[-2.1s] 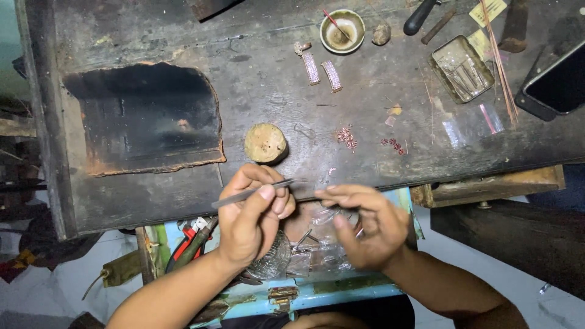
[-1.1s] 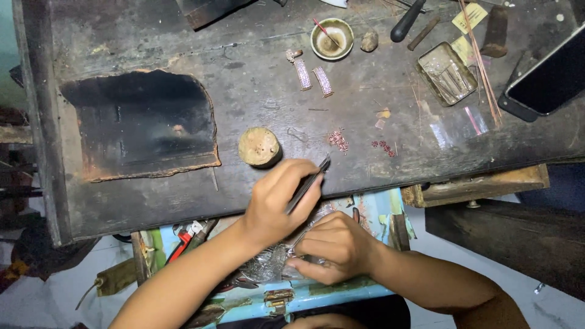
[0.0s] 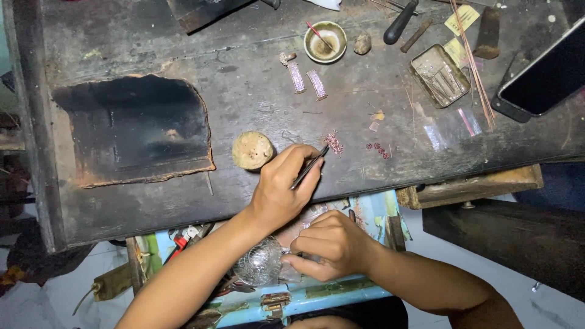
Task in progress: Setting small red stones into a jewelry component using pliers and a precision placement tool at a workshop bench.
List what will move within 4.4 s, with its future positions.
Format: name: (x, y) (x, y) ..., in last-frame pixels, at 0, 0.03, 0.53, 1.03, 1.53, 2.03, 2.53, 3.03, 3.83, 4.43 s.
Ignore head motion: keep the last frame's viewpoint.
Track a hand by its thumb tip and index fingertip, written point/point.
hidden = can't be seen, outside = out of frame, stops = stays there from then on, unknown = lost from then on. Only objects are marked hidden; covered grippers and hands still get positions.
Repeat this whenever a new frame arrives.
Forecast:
metal tweezers: (309, 168) (309, 168) (277, 225) (275, 232) (269, 225) (264, 224) (264, 211) (287, 213) (296, 196) (298, 203)
left hand: (319, 162)/(317, 157) (319, 162)/(317, 157) (294, 221)/(292, 213) (294, 227)/(292, 217) (292, 219)/(288, 217) (287, 220)/(284, 219) (282, 208)/(287, 205) (304, 204)/(306, 202) (309, 191)/(312, 186) (312, 195)/(314, 191)
right hand: (283, 257)/(302, 250) (283, 257)/(302, 250) (320, 200)/(327, 196) (321, 199)/(325, 199) (316, 201)/(321, 206) (313, 203)/(320, 209) (313, 205)/(318, 212) (361, 172)/(372, 173) (356, 168)/(363, 169) (355, 167)/(362, 169)

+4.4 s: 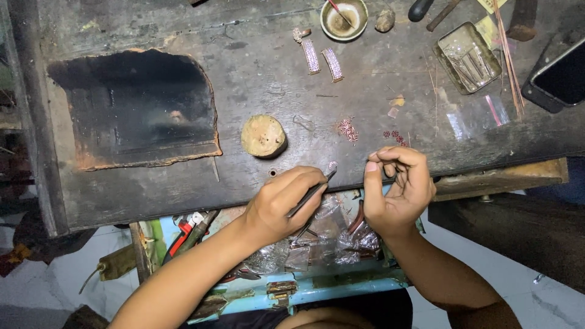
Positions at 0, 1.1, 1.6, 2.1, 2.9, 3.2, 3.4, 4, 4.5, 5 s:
metal tweezers: (311, 194) (301, 175) (303, 176) (308, 178) (320, 155) (308, 163) (292, 173) (280, 187) stops
left hand: (325, 187)/(328, 182) (316, 173)/(318, 168) (316, 173)/(319, 170) (320, 172)/(323, 167) (331, 147)/(333, 143) (323, 156)/(325, 155) (312, 165)/(318, 165) (301, 184)/(309, 184) stops
right hand: (372, 157)/(380, 160) (372, 158)/(377, 162) (372, 158)/(377, 161) (373, 156)/(378, 159) (373, 153)/(385, 144) (365, 158)/(370, 151) (348, 166)/(353, 163) (334, 184)/(341, 185) (335, 185)/(340, 188) (339, 187)/(341, 188)

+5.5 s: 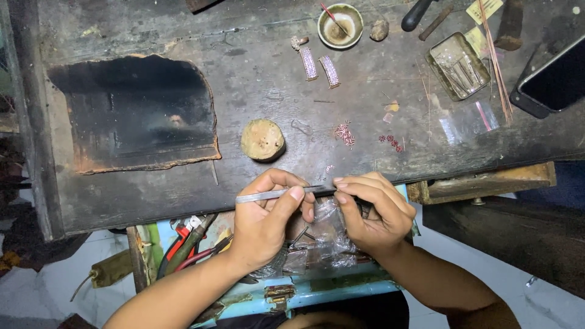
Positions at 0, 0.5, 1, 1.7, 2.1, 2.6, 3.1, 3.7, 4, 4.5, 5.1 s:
metal tweezers: (279, 194) (278, 191) (303, 203) (307, 190) (308, 196) (310, 196) (310, 194) (305, 173) (319, 164) (322, 163) (273, 185)
left hand: (301, 188)/(305, 186) (295, 184)/(303, 189) (320, 194)/(322, 193) (322, 183)/(324, 181) (323, 187)/(324, 184) (324, 190)/(327, 185) (324, 188)/(328, 183) (317, 168)/(317, 164) (332, 157)/(333, 154) (333, 156)/(337, 154) (290, 180)/(293, 181)
right hand: (336, 190)/(338, 191) (329, 190)/(336, 192) (376, 162)/(376, 161) (369, 159)/(371, 162) (371, 158)/(371, 161) (371, 158)/(370, 162) (370, 158)/(370, 161) (370, 153)/(368, 149) (367, 155)/(365, 152) (364, 154)/(361, 151) (327, 187)/(330, 185)

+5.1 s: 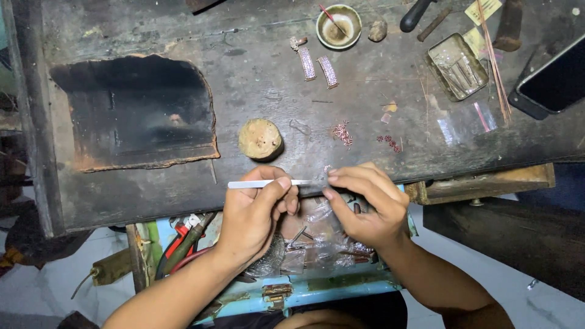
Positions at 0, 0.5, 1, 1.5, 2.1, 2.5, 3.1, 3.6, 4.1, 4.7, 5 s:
metal tweezers: (271, 184) (275, 186) (273, 219) (289, 232) (287, 218) (305, 195) (305, 194) (306, 194) (301, 187) (317, 162) (319, 160)
left hand: (288, 179)/(291, 180) (289, 183)/(292, 182) (294, 213)/(295, 204) (304, 228)/(306, 217) (308, 208)/(308, 205) (320, 185)/(318, 186) (319, 184)/(319, 186) (320, 185)/(320, 185) (314, 177)/(314, 176) (331, 154)/(331, 152) (330, 153)/(332, 151)
right hand: (325, 185)/(327, 184) (322, 186)/(322, 188) (329, 192)/(332, 192) (329, 192)/(330, 188) (329, 178)/(337, 168) (355, 153)/(363, 150) (354, 154)/(360, 151) (362, 149)/(365, 148) (367, 147)/(367, 147) stops

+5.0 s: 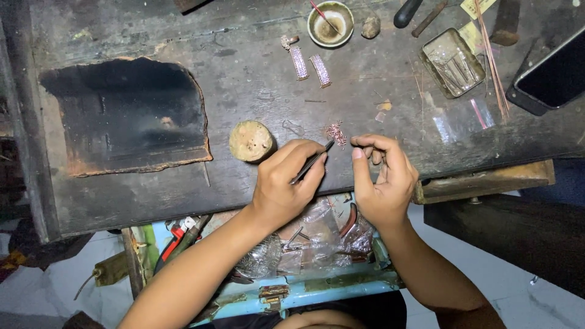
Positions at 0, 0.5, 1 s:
metal tweezers: (313, 162) (266, 185) (265, 195)
left hand: (323, 154)/(325, 153) (287, 178)/(292, 178) (280, 191)/(285, 190)
right hand: (362, 145)/(360, 143) (319, 178)/(328, 170) (311, 194)/(315, 195)

